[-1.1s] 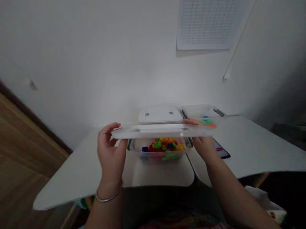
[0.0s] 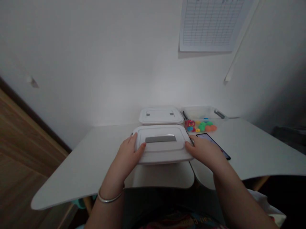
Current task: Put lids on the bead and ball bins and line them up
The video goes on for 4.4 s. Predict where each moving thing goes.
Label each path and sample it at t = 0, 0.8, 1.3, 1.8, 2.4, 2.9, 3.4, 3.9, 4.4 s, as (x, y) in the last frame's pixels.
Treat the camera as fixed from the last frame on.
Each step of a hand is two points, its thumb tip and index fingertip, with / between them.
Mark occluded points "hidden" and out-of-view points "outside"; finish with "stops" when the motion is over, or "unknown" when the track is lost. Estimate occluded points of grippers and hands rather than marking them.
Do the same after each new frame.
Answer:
white lid with gray handle: (161, 141) (161, 141) (161, 141) (161, 144) (161, 146) (160, 146) (144, 142) (130, 141) (114, 138)
clear bin of colorful beads: (161, 159) (161, 160) (161, 161) (161, 163) (161, 165) (160, 165) (142, 159) (131, 158) (117, 153)
left hand: (144, 143)/(137, 134) (144, 143)/(139, 134) (134, 141)/(130, 134) (135, 143)/(134, 133) (142, 145)/(139, 135) (148, 146)/(141, 134) (165, 149)/(167, 141) (145, 146)/(147, 141) (126, 140)/(127, 138)
right hand: (187, 142)/(189, 143) (183, 137)/(186, 138) (184, 136)/(181, 129) (184, 142)/(184, 129) (177, 146)/(182, 130) (172, 144)/(182, 130) (173, 135)/(170, 126) (169, 141)/(167, 132) (170, 148)/(167, 141)

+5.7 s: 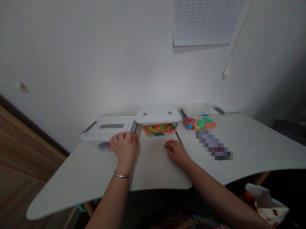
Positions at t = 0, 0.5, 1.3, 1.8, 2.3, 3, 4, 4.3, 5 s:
white lid with gray handle: (111, 127) (110, 127) (116, 119) stops
clear bin of colorful beads: (111, 141) (111, 141) (117, 132) (111, 132) stops
clear bin of colorful balls: (202, 117) (202, 117) (202, 117) (202, 117) (200, 116) (212, 127) (164, 143) (154, 146) (153, 149)
left hand: (133, 136)/(131, 134) (133, 135)/(130, 133) (142, 131)/(136, 119) (145, 140)/(145, 129) (144, 143)/(145, 134) (142, 142)/(144, 135) (130, 137)/(136, 133) unknown
right hand: (170, 149)/(165, 147) (169, 149)/(164, 146) (171, 143)/(170, 131) (182, 126)/(182, 119) (189, 119)/(190, 118) (193, 127)/(194, 122) (148, 159)/(142, 149) (132, 164)/(128, 154) (149, 145)/(143, 138)

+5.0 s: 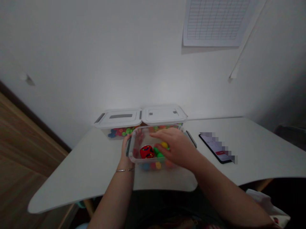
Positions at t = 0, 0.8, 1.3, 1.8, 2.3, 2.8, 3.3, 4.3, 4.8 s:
clear bin of colorful balls: (161, 149) (163, 150) (163, 151) (163, 151) (163, 151) (163, 151) (164, 163) (164, 166) (163, 167)
white lid with gray handle: (164, 114) (164, 114) (165, 113) (160, 132) (159, 133) (162, 128) (163, 138) (162, 142) (162, 143)
left hand: (130, 134)/(138, 131) (131, 136)/(135, 131) (139, 147)/(141, 138) (136, 143)/(113, 125) (122, 145)/(118, 145) (133, 137)/(124, 126) (133, 142)/(135, 135) (137, 144)/(136, 136) (133, 142)/(134, 136)
right hand: (156, 145)/(150, 138) (182, 122)/(180, 117) (188, 119)/(186, 118) (205, 132)/(206, 129) (192, 132)/(193, 121) (191, 133)/(195, 123) (190, 140)/(191, 137) (189, 143)/(192, 144) (189, 140)/(189, 138)

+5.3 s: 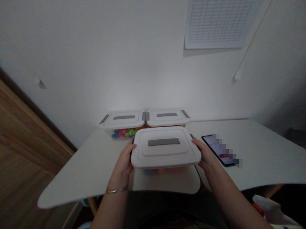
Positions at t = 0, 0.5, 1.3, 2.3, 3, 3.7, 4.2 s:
clear bin of colorful balls: (165, 168) (165, 169) (167, 170) (169, 163) (183, 160) (224, 142) (210, 125)
white lid with gray handle: (164, 144) (165, 146) (166, 148) (170, 142) (182, 143) (232, 121) (213, 113)
left hand: (138, 145)/(139, 137) (138, 147)/(132, 132) (141, 150)/(143, 133) (143, 144)/(138, 134) (157, 149)/(158, 144) (164, 153)/(166, 144) (156, 153)/(155, 146)
right hand: (190, 139)/(185, 135) (190, 143)/(187, 130) (190, 144)/(184, 128) (158, 169)/(156, 155) (166, 162)/(162, 160) (215, 141)/(208, 138) (206, 124)/(202, 122)

